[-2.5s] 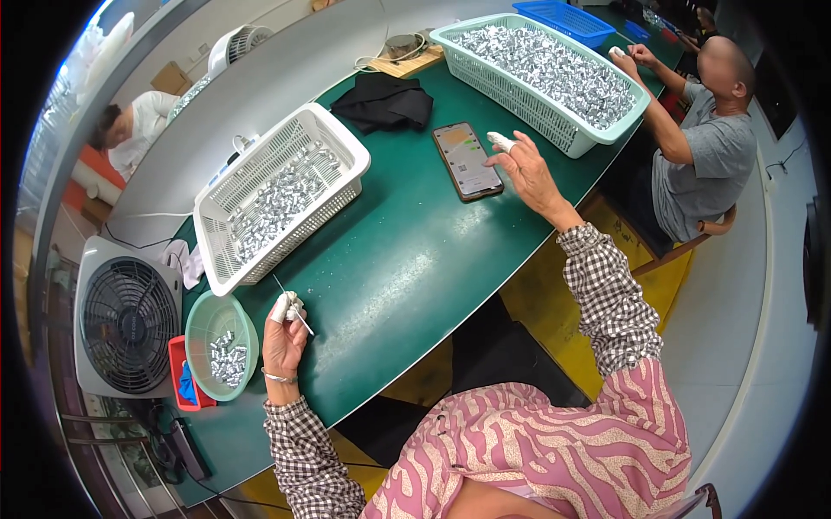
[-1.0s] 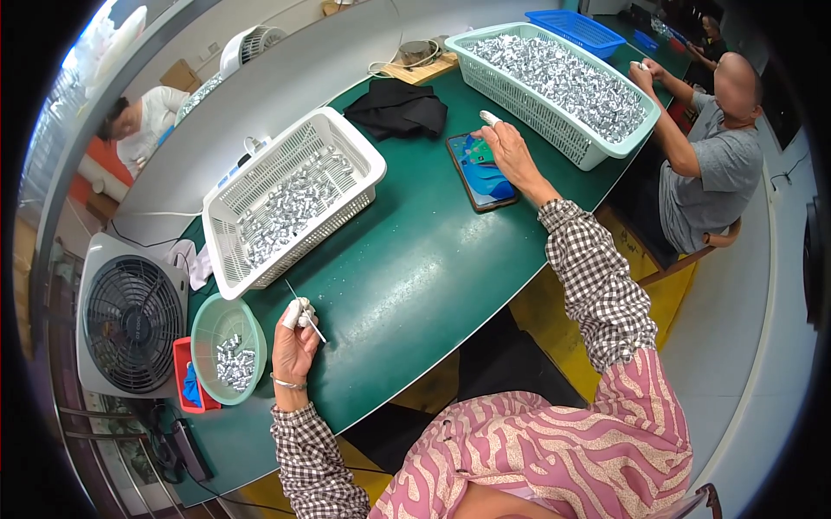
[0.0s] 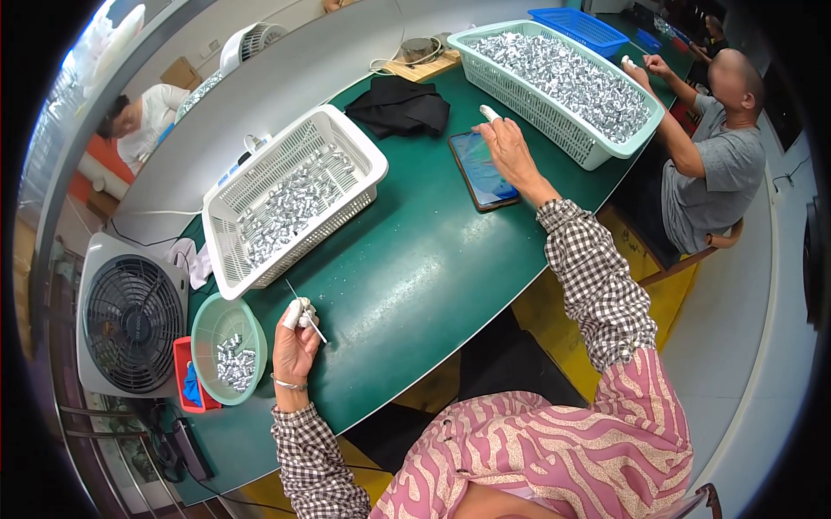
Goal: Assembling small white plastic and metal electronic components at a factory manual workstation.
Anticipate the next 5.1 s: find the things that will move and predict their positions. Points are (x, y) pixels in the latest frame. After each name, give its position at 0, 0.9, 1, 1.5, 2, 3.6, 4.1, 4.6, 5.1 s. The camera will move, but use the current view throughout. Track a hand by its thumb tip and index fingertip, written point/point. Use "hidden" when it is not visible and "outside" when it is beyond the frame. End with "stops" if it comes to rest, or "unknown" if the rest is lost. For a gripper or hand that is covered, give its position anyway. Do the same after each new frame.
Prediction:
thin metal needle file: (306, 313) (305, 313) (304, 312) (303, 315) (304, 315) (303, 315) (301, 315) (321, 320) (326, 301)
right hand: (484, 131)/(483, 129) (514, 121)/(509, 126) (513, 121)/(509, 127) (514, 122)/(509, 129) (513, 122)/(508, 130) (516, 123)/(510, 128) (421, 226)/(424, 221) (332, 308)/(324, 302) (327, 285)/(334, 277)

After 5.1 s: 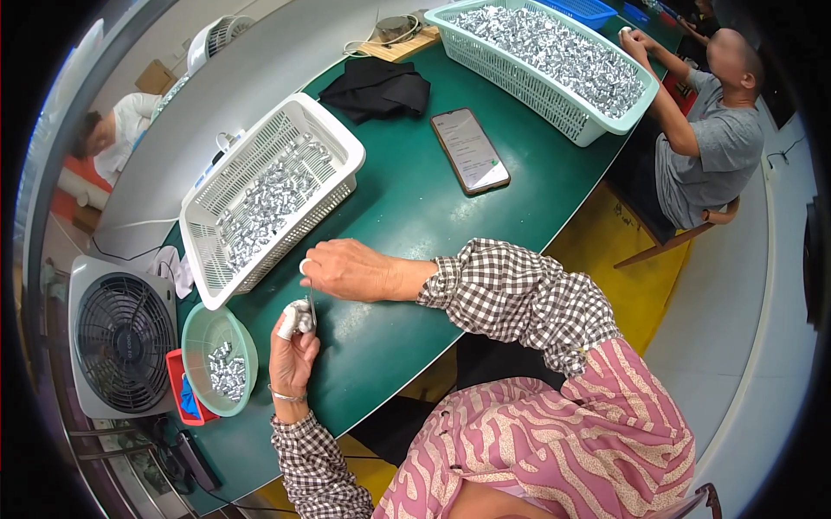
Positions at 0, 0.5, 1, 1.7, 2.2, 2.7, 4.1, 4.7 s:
thin metal needle file: (312, 302) (318, 280) (311, 288) (314, 297) (314, 293) (316, 299) (323, 288) (324, 292)
small silver metal part: (299, 311) (290, 305) (290, 297) stops
left hand: (290, 314)/(302, 304) (281, 308)/(293, 297) stops
right hand: (311, 285)/(317, 276) (304, 280)/(309, 268) (298, 296)/(301, 287) (302, 306)/(306, 298) (301, 305)/(308, 296) (306, 312)/(309, 306) (307, 300)/(309, 293) (309, 301)/(310, 295)

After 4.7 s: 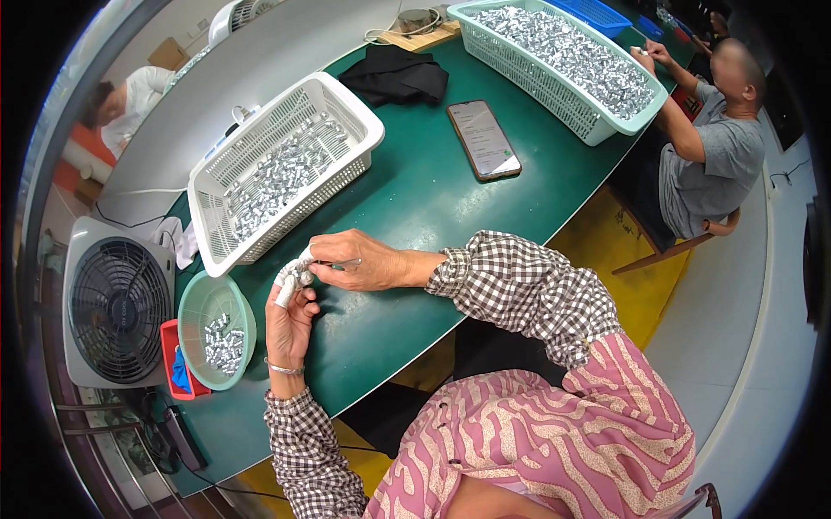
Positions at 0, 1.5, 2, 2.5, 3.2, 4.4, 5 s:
thin metal needle file: (332, 265) (520, 189) (519, 187) (523, 187) (525, 191) (530, 203) (532, 161)
small silver metal part: (296, 271) (299, 272) (298, 272) (297, 275) (296, 278) hidden (296, 291)
right hand: (317, 273)/(317, 267) (508, 176)/(503, 168) (505, 177)/(500, 168) (508, 174)/(504, 165) (512, 176)/(506, 164) (513, 191)/(506, 182) (518, 150)/(508, 145)

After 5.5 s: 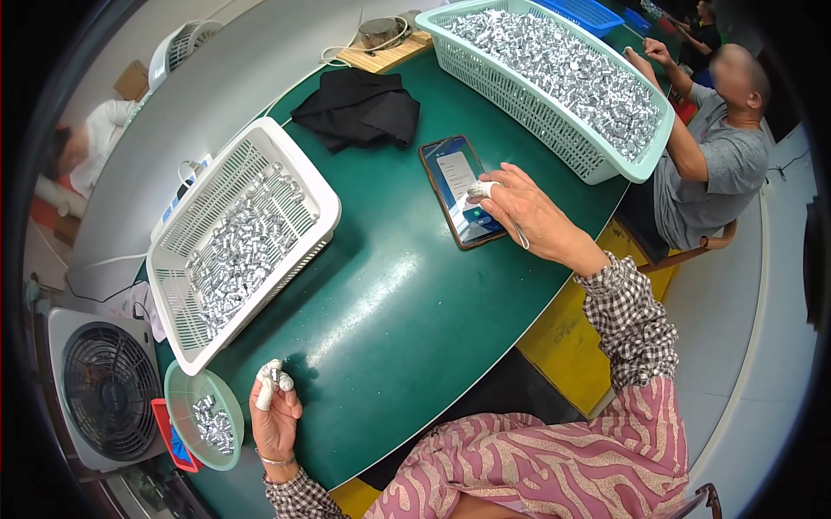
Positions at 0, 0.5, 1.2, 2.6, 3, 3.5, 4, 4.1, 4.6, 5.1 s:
thin metal needle file: (506, 214) (510, 156) (408, 312) (312, 352) (311, 350) (312, 368) (306, 370) (295, 369) (288, 364) (289, 362)
small silver metal part: (275, 375) (275, 370) (281, 341) (274, 342) (274, 342) (271, 344) (271, 352) (262, 355) (260, 355) (270, 354)
left hand: (267, 385)/(274, 363) (265, 375)/(274, 359) (274, 357)/(279, 332) (265, 349)/(276, 328) (267, 348)/(278, 327) (258, 348)/(275, 329) (258, 353)/(283, 340) (254, 358)/(276, 345) (249, 358)/(267, 346) (260, 354)/(281, 347)
right hand: (488, 205)/(480, 197) (489, 141)/(491, 132) (363, 309)/(356, 299) (295, 351)/(286, 352) (296, 348)/(284, 348) (299, 364)/(306, 361) (285, 367)/(297, 362) (282, 368)/(293, 362) (281, 375)/(292, 375) (295, 368)/(298, 360)

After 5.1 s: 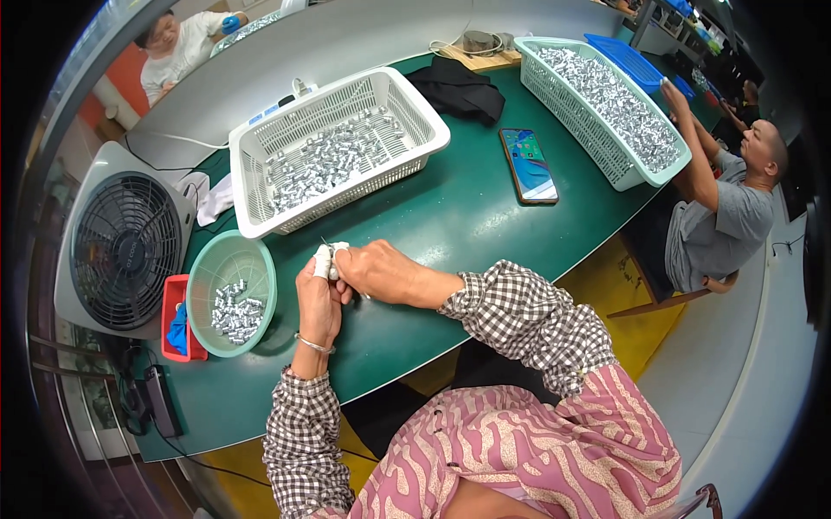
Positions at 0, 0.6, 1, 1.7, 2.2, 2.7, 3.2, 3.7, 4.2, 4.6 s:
thin metal needle file: (344, 267) (352, 271) (353, 268) (359, 275) (359, 272) (367, 253) (366, 241) (367, 230) (367, 228) (370, 214)
left hand: (322, 249)/(344, 250) (318, 249)/(342, 242) (322, 251)/(344, 244) (324, 249)/(344, 243) (310, 248)/(330, 241) (313, 247)/(328, 240) (318, 248)/(332, 241) (331, 252)/(344, 253) stops
right hand: (347, 275)/(355, 268) (348, 274)/(358, 271) (349, 273)/(362, 271) (352, 275)/(364, 270) (351, 267)/(357, 265) (350, 255)/(339, 245) (347, 251)/(343, 249) (352, 245)/(349, 245) (352, 239)/(348, 241) (354, 226)/(354, 238)

